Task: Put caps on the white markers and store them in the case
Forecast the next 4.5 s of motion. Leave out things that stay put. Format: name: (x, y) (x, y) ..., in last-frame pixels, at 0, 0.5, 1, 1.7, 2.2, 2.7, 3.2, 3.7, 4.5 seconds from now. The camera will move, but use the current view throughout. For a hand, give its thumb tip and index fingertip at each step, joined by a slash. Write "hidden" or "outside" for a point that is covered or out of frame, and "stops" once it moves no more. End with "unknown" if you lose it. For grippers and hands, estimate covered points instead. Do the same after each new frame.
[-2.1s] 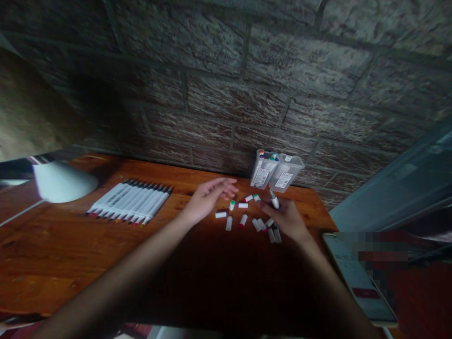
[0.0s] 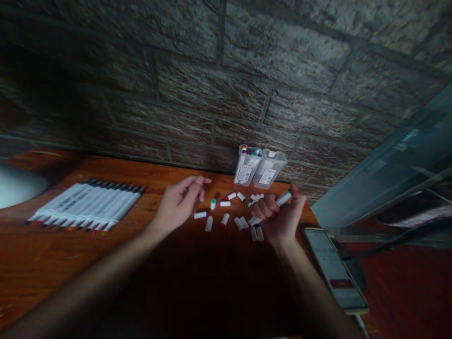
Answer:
white marker with green tip: (270, 208) (249, 210) (228, 199) (209, 182) (213, 182) (217, 185) (220, 195) (218, 207) (230, 222)
white cap with green end: (284, 199) (258, 182) (239, 178) (188, 166) (187, 172) (188, 174) (198, 197) hidden hidden
white cap with green end: hidden hidden hidden hidden (259, 183) (242, 191) (245, 194) (236, 211) (248, 228)
left hand: (203, 180)/(212, 182) (219, 197)/(222, 198) (227, 205)/(229, 187) (205, 177)/(205, 173) (204, 177)/(203, 178) (207, 181)/(210, 178) (209, 187)/(215, 187) (213, 192)/(206, 215) (225, 208)/(213, 225)
right hand: (307, 179)/(282, 209) (255, 186)/(246, 190) (247, 195)/(246, 192) (251, 208)/(251, 209) (260, 186)/(262, 175) (244, 196)/(248, 191) (247, 197)/(251, 193) (237, 219)/(236, 211) (298, 177)/(278, 195)

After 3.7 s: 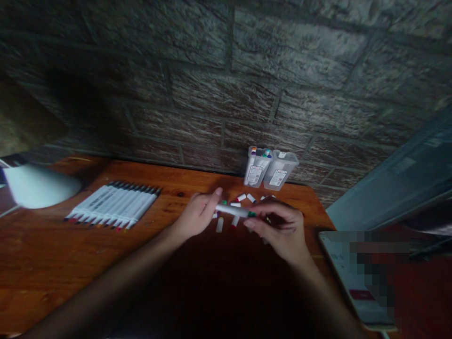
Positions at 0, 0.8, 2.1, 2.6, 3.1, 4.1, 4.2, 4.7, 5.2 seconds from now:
white marker with green tip: (227, 209) (239, 225) (246, 209) (251, 224) (246, 226) (239, 194) (240, 193) (239, 190) (228, 189)
white cap with green end: hidden hidden (223, 213) (229, 222) (233, 226) (225, 194) (227, 194) (216, 186) (207, 174)
white cap with green end: (245, 214) (257, 231) (283, 209) (278, 227) (265, 225) (257, 192) (257, 191) (262, 193) (249, 203)
left hand: (222, 194)/(216, 217) (235, 211)/(223, 227) (237, 218)/(242, 211) (242, 233)/(252, 222) (241, 236)/(247, 228) (225, 202)/(229, 189) (225, 203)/(230, 190) (219, 190)/(219, 182) (210, 180)/(209, 167)
right hand: (246, 221)/(245, 214) (310, 179)/(288, 198) (284, 210)/(288, 204) (307, 194)/(281, 197) (274, 177)/(253, 193) (262, 199)/(259, 185) (264, 201)/(259, 185) (268, 187)/(263, 188) (243, 207)/(242, 199)

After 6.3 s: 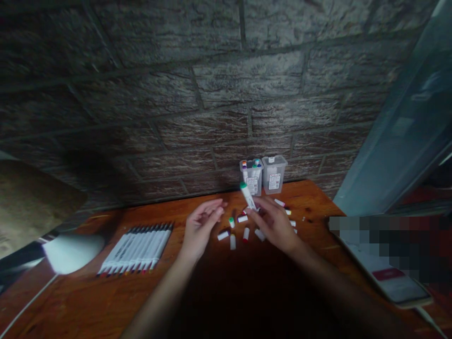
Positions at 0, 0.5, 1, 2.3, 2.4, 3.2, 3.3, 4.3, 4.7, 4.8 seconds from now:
white marker with green tip: (251, 202) (254, 149) hidden hidden hidden hidden hidden hidden hidden hidden
white cap with green end: (245, 190) (261, 138) hidden hidden hidden hidden hidden hidden hidden hidden
white cap with green end: (250, 181) (248, 160) hidden hidden hidden hidden hidden hidden hidden hidden
white marker with yellow tip: (161, 247) (161, 247) (161, 247) (161, 252) (161, 249) (221, 227) (220, 224) (227, 225) (235, 222) (244, 210)
left hand: (220, 211)/(220, 202) (213, 204)/(217, 206) (209, 202)/(214, 205) (183, 222)/(174, 229) (179, 228)/(173, 232) (218, 218)/(218, 211) (219, 216)/(219, 210) (224, 217)/(217, 212) (227, 218)/(223, 220) (230, 221)/(224, 229)
right hand: (250, 212)/(248, 203) (251, 150)/(254, 148) (254, 161)/(253, 159) (269, 192)/(266, 204) (269, 193)/(266, 205) (250, 212)/(248, 214) (249, 213)/(247, 214) (237, 231)/(235, 228) (238, 232)/(235, 229) (246, 218)/(244, 217)

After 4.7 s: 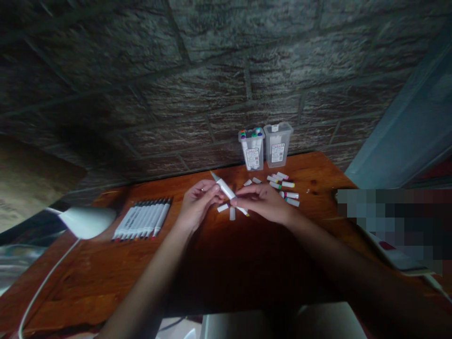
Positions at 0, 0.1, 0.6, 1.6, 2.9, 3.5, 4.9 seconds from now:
white marker with yellow tip: (229, 193) (238, 180) (262, 158) (250, 175) (225, 202) (228, 208) (271, 184)
white cap with yellow end: (232, 213) (232, 213) (240, 213) (235, 199) (218, 185) (213, 182) (287, 166)
left hand: (221, 188)/(217, 191) (225, 192)/(220, 200) (243, 216)/(238, 219) (236, 200)/(238, 203) (216, 186)/(221, 189) (210, 181)/(213, 177) (205, 181)/(216, 178)
right hand: (232, 202)/(230, 199) (241, 188)/(239, 188) (261, 164)/(261, 170) (248, 175)/(252, 173) (234, 212)/(228, 207) (238, 217)/(232, 216) (296, 144)/(286, 179)

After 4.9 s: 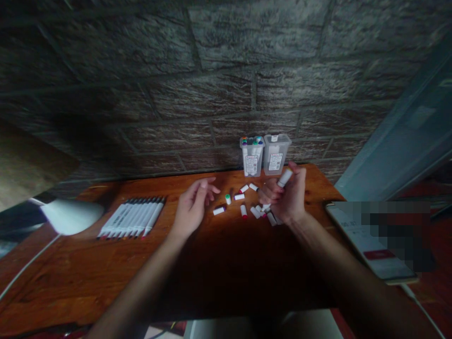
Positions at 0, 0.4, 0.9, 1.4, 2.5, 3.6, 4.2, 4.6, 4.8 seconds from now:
white marker with yellow tip: (275, 193) (279, 191) (242, 199) (215, 187) (222, 192) (250, 220) (235, 197) (248, 197) (251, 198)
white cap with yellow end: (285, 177) (285, 164) (255, 185) (209, 167) (199, 184) (230, 225) (219, 206) (228, 209) (227, 211)
white cap with yellow end: hidden hidden hidden hidden (245, 198) (268, 217) (251, 185) (273, 183) (272, 187)
left hand: (208, 185)/(217, 182) (219, 192)/(223, 193) (239, 211)/(240, 202) (216, 187)/(211, 175) (218, 188)/(205, 181) (245, 228)/(252, 219) (234, 206)/(235, 199) (240, 212)/(242, 208) (236, 209)/(226, 225)
right hand: (296, 159)/(284, 190) (281, 159)/(275, 180) (242, 195)/(243, 201) (268, 211)/(262, 211) (243, 200)/(239, 196) (259, 177)/(257, 200) (260, 175)/(259, 193) (262, 176)/(265, 194) (261, 176)/(271, 196)

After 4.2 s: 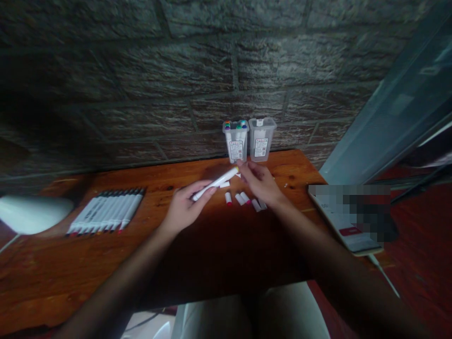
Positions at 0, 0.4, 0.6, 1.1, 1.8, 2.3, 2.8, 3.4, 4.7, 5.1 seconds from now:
white marker with yellow tip: (215, 185) (230, 184) (233, 185) (224, 190) (196, 190) (197, 194) (250, 153) (230, 125) hidden hidden
white cap with yellow end: (198, 195) (209, 197) (207, 199) (201, 203) (180, 174) (182, 176) (269, 131) (234, 107) hidden hidden
white cap with yellow end: (233, 171) (255, 169) (254, 173) (252, 173) (213, 206) (209, 210) (231, 173) hidden hidden hidden
white marker with red tip: (131, 211) (131, 211) (131, 211) (131, 211) (131, 211) (131, 211) (131, 211) (131, 211) hidden (178, 217)
left hand: (216, 194)/(218, 187) (222, 200)/(225, 196) (218, 196)/(209, 214) (210, 191)/(203, 214) (178, 170)/(193, 171) (184, 173)/(196, 176) (188, 175)/(201, 179) (180, 174)/(195, 177) (160, 193)/(164, 188) (183, 201)/(176, 207)
right hand: (240, 161)/(241, 179) (243, 162)/(247, 181) (243, 162)/(254, 182) (240, 165)/(243, 185) (210, 211)/(225, 215) (209, 216)/(211, 215) (237, 164)/(238, 159) (228, 117)/(233, 122) (245, 161)/(241, 169) (238, 170)/(237, 179)

